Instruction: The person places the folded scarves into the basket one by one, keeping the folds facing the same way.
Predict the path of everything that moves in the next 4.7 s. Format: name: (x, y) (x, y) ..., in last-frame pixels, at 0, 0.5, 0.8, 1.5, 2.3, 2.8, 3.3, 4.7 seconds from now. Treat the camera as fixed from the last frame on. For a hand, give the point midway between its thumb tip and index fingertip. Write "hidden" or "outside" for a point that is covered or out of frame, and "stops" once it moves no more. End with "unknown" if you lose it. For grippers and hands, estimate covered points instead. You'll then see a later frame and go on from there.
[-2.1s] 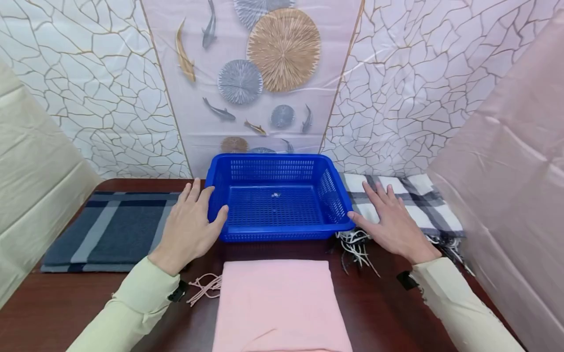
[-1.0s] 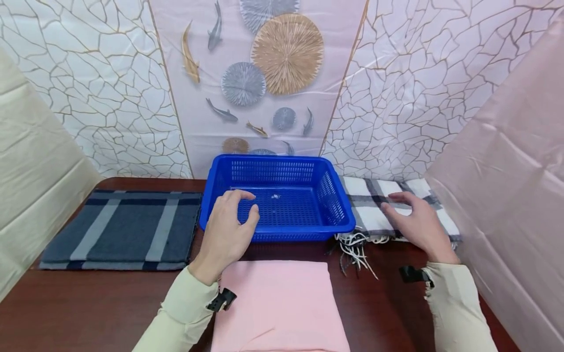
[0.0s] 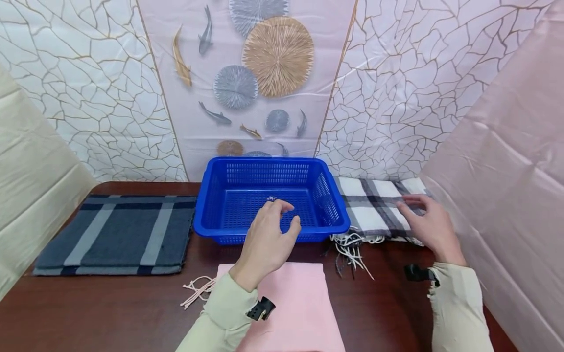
left hand: (302, 212) (320, 216) (325, 217) (343, 216) (367, 208) (373, 210) (380, 216) (358, 233)
right hand: (404, 199) (410, 199) (414, 202) (424, 201) (434, 199) (437, 198) (437, 202) (436, 223)

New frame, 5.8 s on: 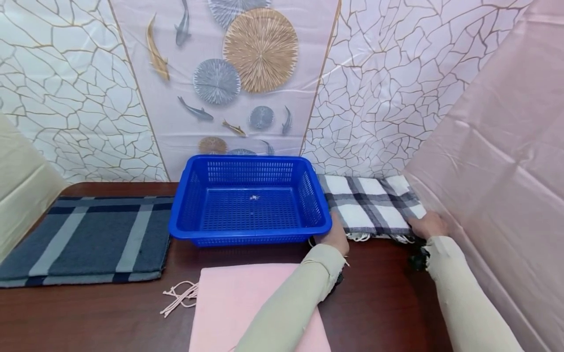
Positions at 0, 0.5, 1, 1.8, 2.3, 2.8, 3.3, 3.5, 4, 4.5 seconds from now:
white and grey plaid scarf: (372, 204) (372, 204) (375, 204) (382, 202) (386, 199) (389, 195) (391, 193) (391, 192) (392, 190) (391, 188)
right hand: (423, 220) (425, 218) (426, 216) (435, 205) (441, 201) (448, 199) (451, 198) (451, 196) (458, 189) (460, 184)

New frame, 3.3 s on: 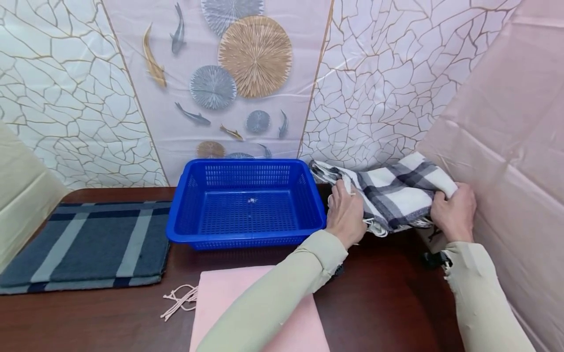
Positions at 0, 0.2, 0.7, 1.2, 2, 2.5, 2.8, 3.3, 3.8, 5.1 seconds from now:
white and grey plaid scarf: (385, 194) (385, 193) (386, 191) (385, 188) (370, 184) (361, 182) (353, 182) (336, 182) (316, 181) (278, 182)
left hand: (360, 204) (359, 200) (356, 195) (352, 192) (329, 189) (317, 187) (307, 187) (290, 190) (271, 191) (228, 192)
right hand: (446, 197) (447, 196) (453, 189) (454, 183) (441, 176) (433, 175) (426, 175) (406, 172) (388, 172) (346, 171)

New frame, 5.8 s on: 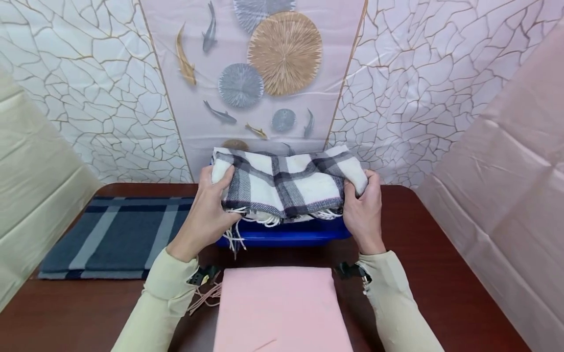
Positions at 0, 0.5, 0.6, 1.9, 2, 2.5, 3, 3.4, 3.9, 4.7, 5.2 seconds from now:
white and grey plaid scarf: (287, 183) (282, 185) (282, 186) (277, 192) (277, 193) (276, 200) (276, 203) stops
left hand: (240, 188) (236, 188) (236, 188) (236, 199) (237, 200) (239, 205) (240, 208) (238, 213) (255, 222) (250, 234) (252, 236)
right hand: (357, 177) (348, 180) (347, 180) (340, 187) (340, 188) (337, 191) (335, 194) (335, 194) (316, 203) (317, 231) (310, 230)

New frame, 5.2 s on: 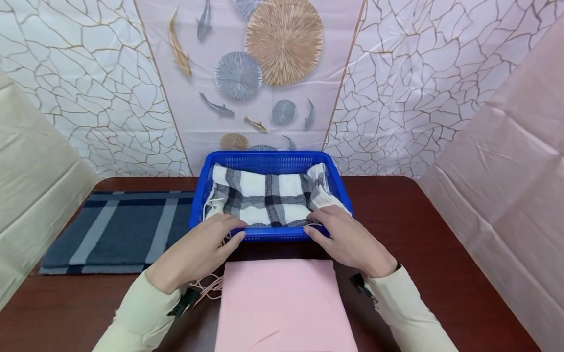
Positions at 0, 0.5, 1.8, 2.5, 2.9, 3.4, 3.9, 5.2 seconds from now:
left hand: (252, 230) (242, 256) (230, 301) (235, 311) (235, 312) (235, 309) stops
right hand: (311, 224) (325, 243) (337, 291) (337, 301) (337, 302) (338, 297) (340, 297) (348, 294)

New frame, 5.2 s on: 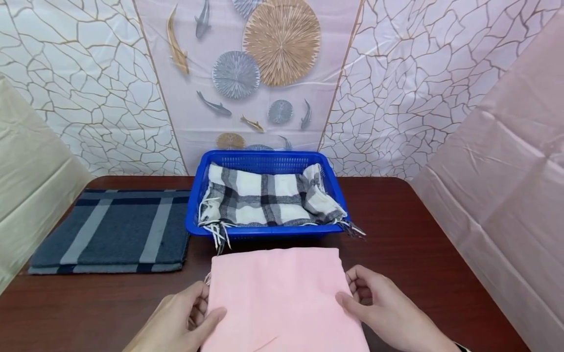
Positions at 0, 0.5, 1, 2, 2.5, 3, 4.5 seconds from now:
pink folded scarf: (279, 303) (280, 294) (280, 280) (279, 244) (278, 231) (279, 217) (274, 184)
left hand: (228, 305) (225, 296) (225, 277) (227, 236) (227, 224) (229, 211) (231, 177)
right hand: (343, 292) (345, 280) (343, 264) (338, 228) (337, 216) (337, 205) (325, 175)

